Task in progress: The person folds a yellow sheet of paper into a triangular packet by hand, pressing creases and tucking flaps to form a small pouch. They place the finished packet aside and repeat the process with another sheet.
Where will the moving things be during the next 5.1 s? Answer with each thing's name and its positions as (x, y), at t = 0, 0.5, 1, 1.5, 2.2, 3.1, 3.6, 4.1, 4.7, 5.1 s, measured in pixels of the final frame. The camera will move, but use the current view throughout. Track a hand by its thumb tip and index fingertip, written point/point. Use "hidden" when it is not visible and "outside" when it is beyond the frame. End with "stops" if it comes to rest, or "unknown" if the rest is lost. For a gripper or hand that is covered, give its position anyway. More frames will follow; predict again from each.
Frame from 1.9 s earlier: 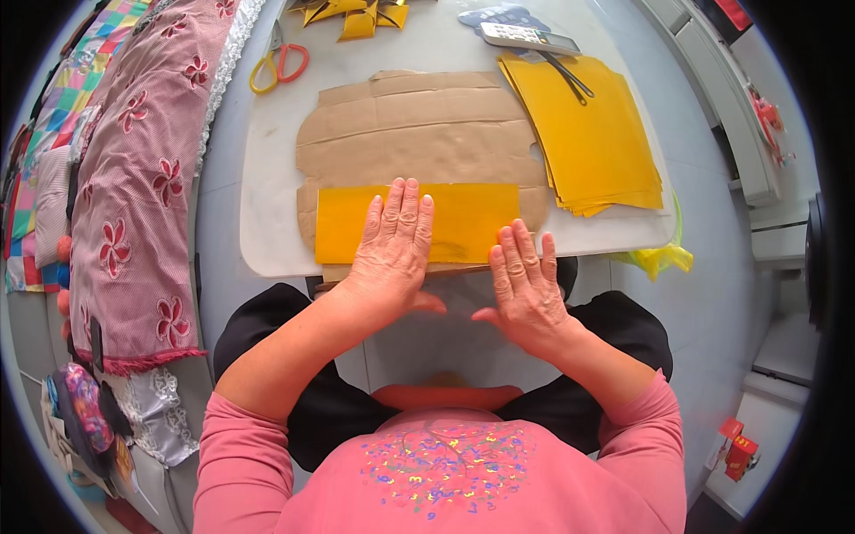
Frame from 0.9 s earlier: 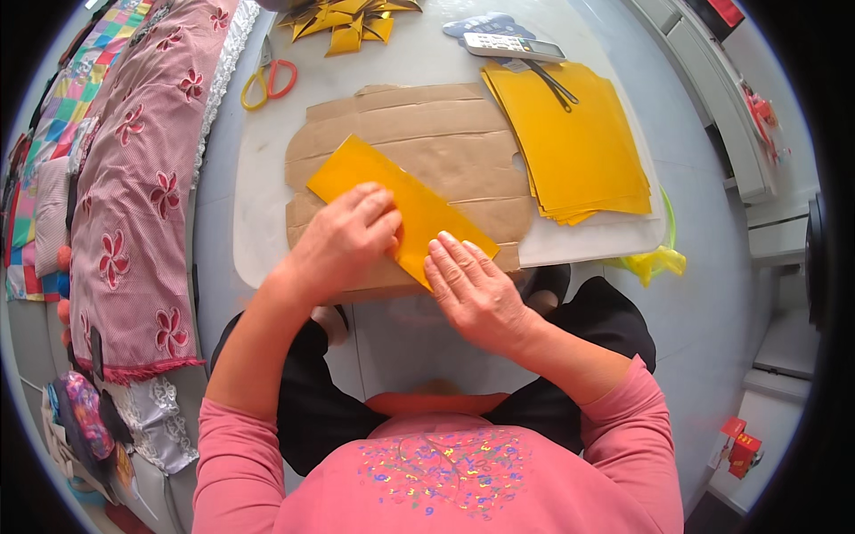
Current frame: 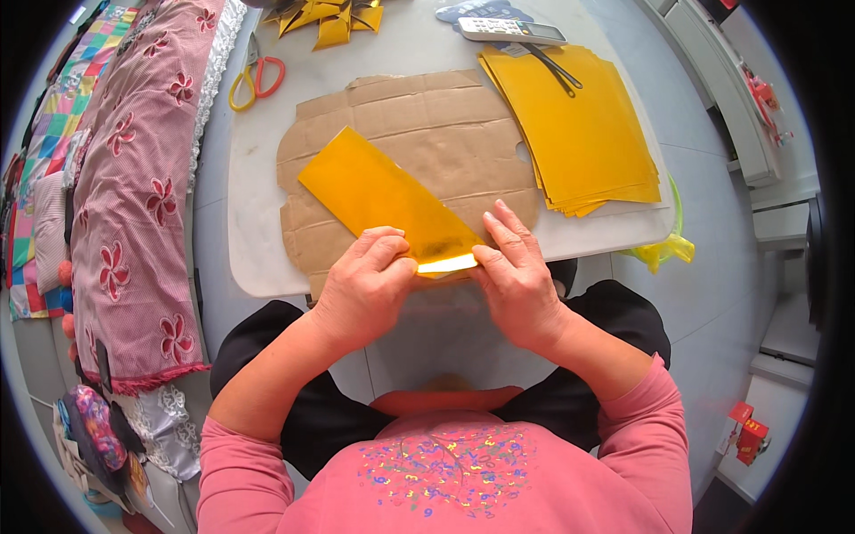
folded gold-yellow paper sheet: (391, 216) (387, 201) stops
left hand: (406, 271)/(407, 265) (410, 239)/(396, 243) (410, 239)/(394, 239) (408, 233)/(394, 237) (410, 230)/(394, 234) (410, 231)/(395, 233) (410, 231)/(395, 233) (412, 228)/(397, 230) stops
right hand: (485, 268)/(484, 250) (476, 249)/(488, 234) (429, 327)/(420, 267) (422, 325)/(415, 268) (425, 324)/(417, 265) (425, 323)/(417, 265) (426, 321)/(417, 265) (427, 318)/(419, 265) (425, 320)/(419, 264) (423, 306)/(425, 247)

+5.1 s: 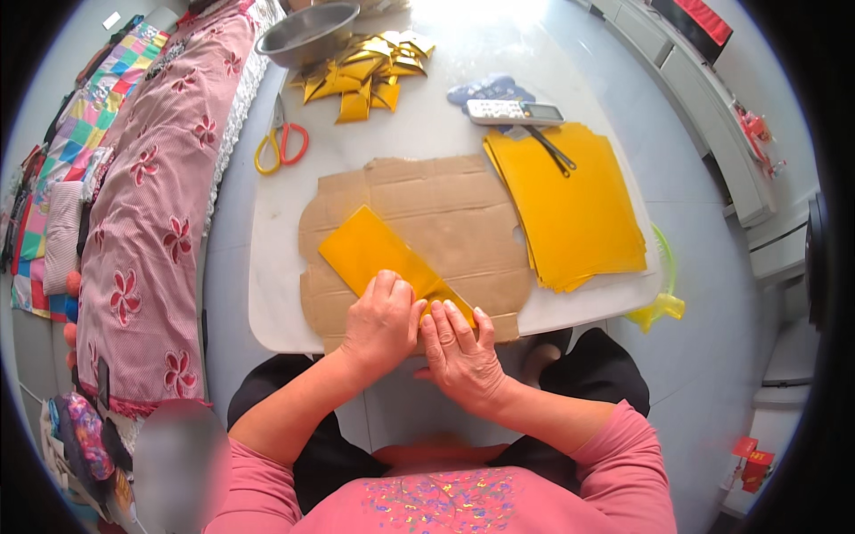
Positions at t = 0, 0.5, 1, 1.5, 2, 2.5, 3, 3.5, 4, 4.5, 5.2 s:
folded gold-yellow paper sheet: (398, 276) (393, 276) (395, 274) (394, 274) (394, 273) (394, 273) (393, 272) (395, 273) (420, 277) (420, 286) (415, 286)
left hand: (417, 302)/(408, 300) (425, 358)/(428, 316) (433, 369)/(419, 316) unknown
right hand: (424, 369)/(428, 318) (430, 353)/(435, 312) (437, 351)/(433, 313) (431, 358)/(434, 314) (431, 351)/(432, 313) (440, 349)/(437, 314) (468, 350)/(473, 313) (486, 350)/(500, 313) (482, 356)/(480, 342) (469, 355)/(477, 353) (456, 319)/(482, 262)

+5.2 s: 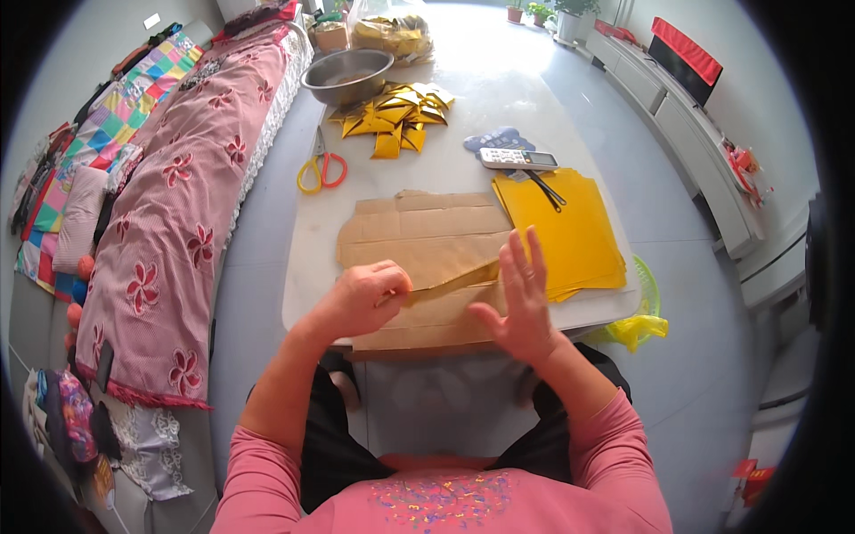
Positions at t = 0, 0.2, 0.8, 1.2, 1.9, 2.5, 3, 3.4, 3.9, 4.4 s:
folded gold-yellow paper sheet: (438, 286) (431, 286) (421, 305) (422, 309) (421, 307) (433, 301) (433, 302) (434, 302) (432, 298) (425, 292)
left hand: (401, 297)/(404, 291) (385, 281)/(394, 275) (386, 254)/(393, 250) (407, 255)/(410, 252) (414, 364)/(422, 312) (421, 334)/(434, 323) (420, 329)/(434, 319) (429, 335)/(436, 321) (422, 334)/(427, 327) (433, 321)/(424, 318)
right hand: (471, 310)/(493, 261) (495, 294)/(498, 256) (462, 340)/(469, 295) (466, 345)/(449, 322) (464, 359)/(459, 344) (477, 344)/(475, 329) (473, 362)/(480, 307) (493, 371)/(496, 325) (483, 346)/(484, 324) (484, 332)/(490, 328)

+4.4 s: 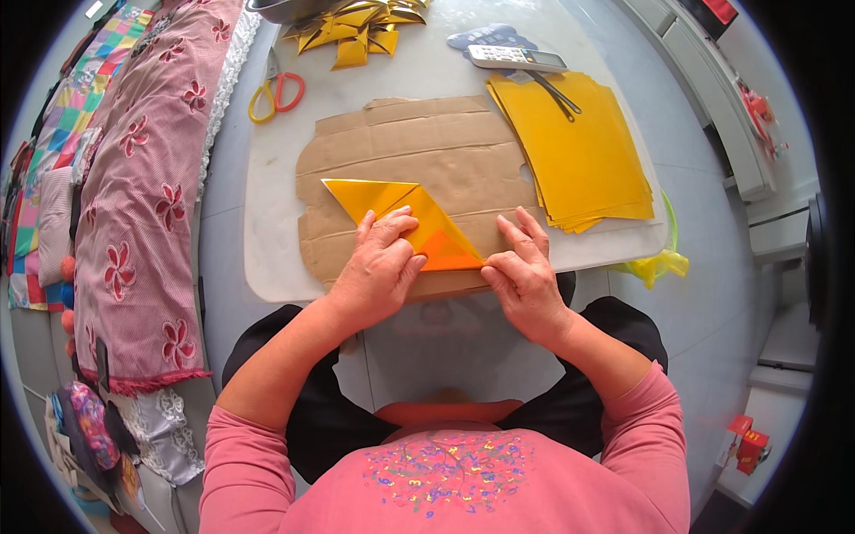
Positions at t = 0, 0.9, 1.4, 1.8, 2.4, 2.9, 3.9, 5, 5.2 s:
left hand: (420, 262)/(408, 259) (419, 248)/(407, 249) (419, 248)/(409, 248) (419, 249)/(409, 247) (418, 250)/(411, 244) (417, 250)/(411, 242) (419, 247)/(411, 246) (431, 257)/(444, 226) (435, 257)/(445, 226)
right hand: (485, 272)/(493, 268) (426, 346)/(418, 284) (424, 340)/(414, 287) (425, 331)/(414, 290) (431, 327)/(415, 292) (434, 328)/(418, 293) (434, 331)/(419, 294) (433, 318)/(438, 262) (434, 320)/(442, 261)

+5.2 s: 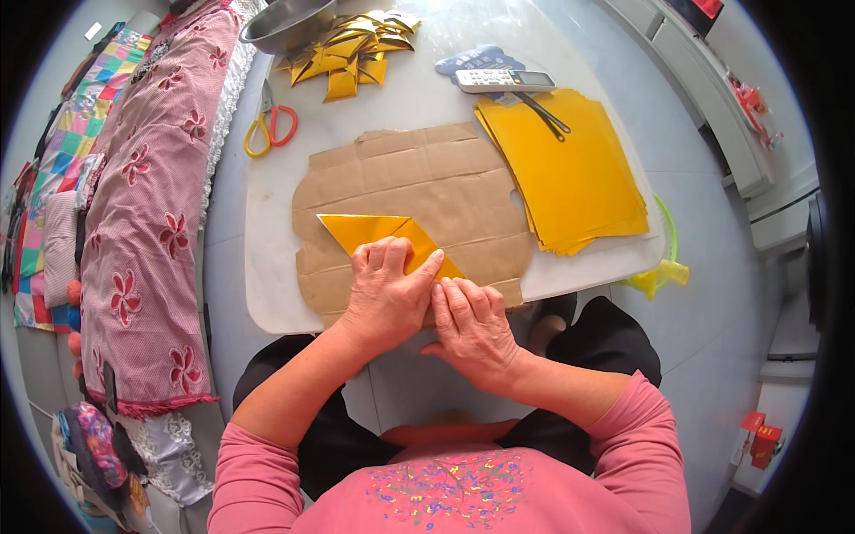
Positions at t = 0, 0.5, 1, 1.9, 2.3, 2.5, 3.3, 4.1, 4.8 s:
left hand: (430, 286)/(438, 257) (444, 289)/(441, 255) (448, 293)/(442, 255) (447, 291)/(442, 255) (447, 291)/(441, 256) (442, 288)/(442, 254) (452, 322)/(446, 269) (414, 347)/(389, 284) (429, 355)/(423, 291)
right hand: (432, 346)/(437, 290) (445, 344)/(456, 294) (463, 342)/(491, 297) (443, 358)/(461, 300) (451, 360)/(482, 297) (427, 359)/(443, 278) (436, 337)/(444, 265) (445, 341)/(444, 270) (446, 339)/(439, 272)

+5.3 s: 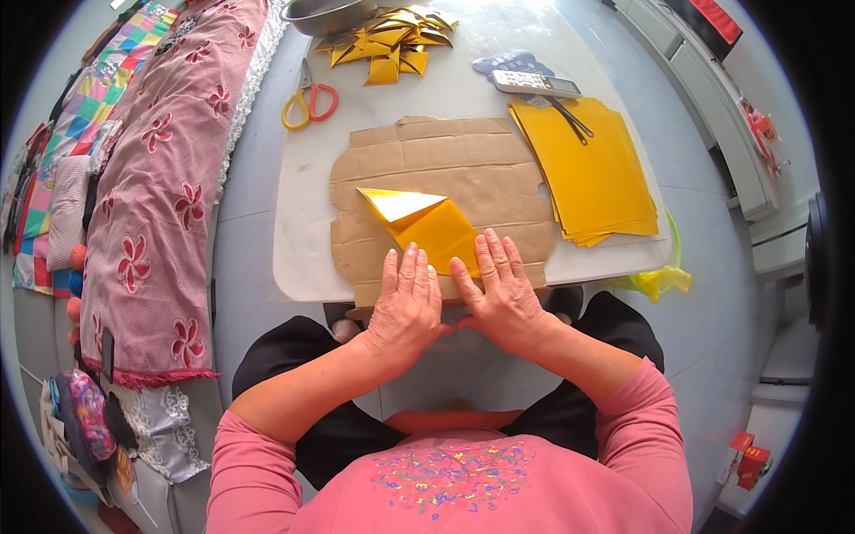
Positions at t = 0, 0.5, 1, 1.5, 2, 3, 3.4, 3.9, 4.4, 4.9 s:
folded gold-yellow paper sheet: (432, 235) (433, 236) (435, 235) (439, 237) (449, 242) (469, 270) (468, 269) (466, 274) (460, 254) (450, 259)
left hand: (441, 329)/(429, 268) (443, 323)/(422, 267) (458, 280)/(423, 258) (404, 211)/(400, 196) (409, 228)/(402, 215) (444, 300)/(466, 251) (437, 297)/(460, 251) (435, 299)/(456, 263) (433, 281)/(428, 276) (423, 255)/(423, 244)
right hand: (466, 319)/(459, 260) (503, 333)/(523, 273) (486, 292)/(473, 262) (486, 268)/(478, 242) (490, 251)/(494, 215) (480, 316)/(483, 242) (508, 301)/(530, 228) (490, 302)/(489, 267) (491, 278)/(492, 272) (486, 270)/(495, 267)

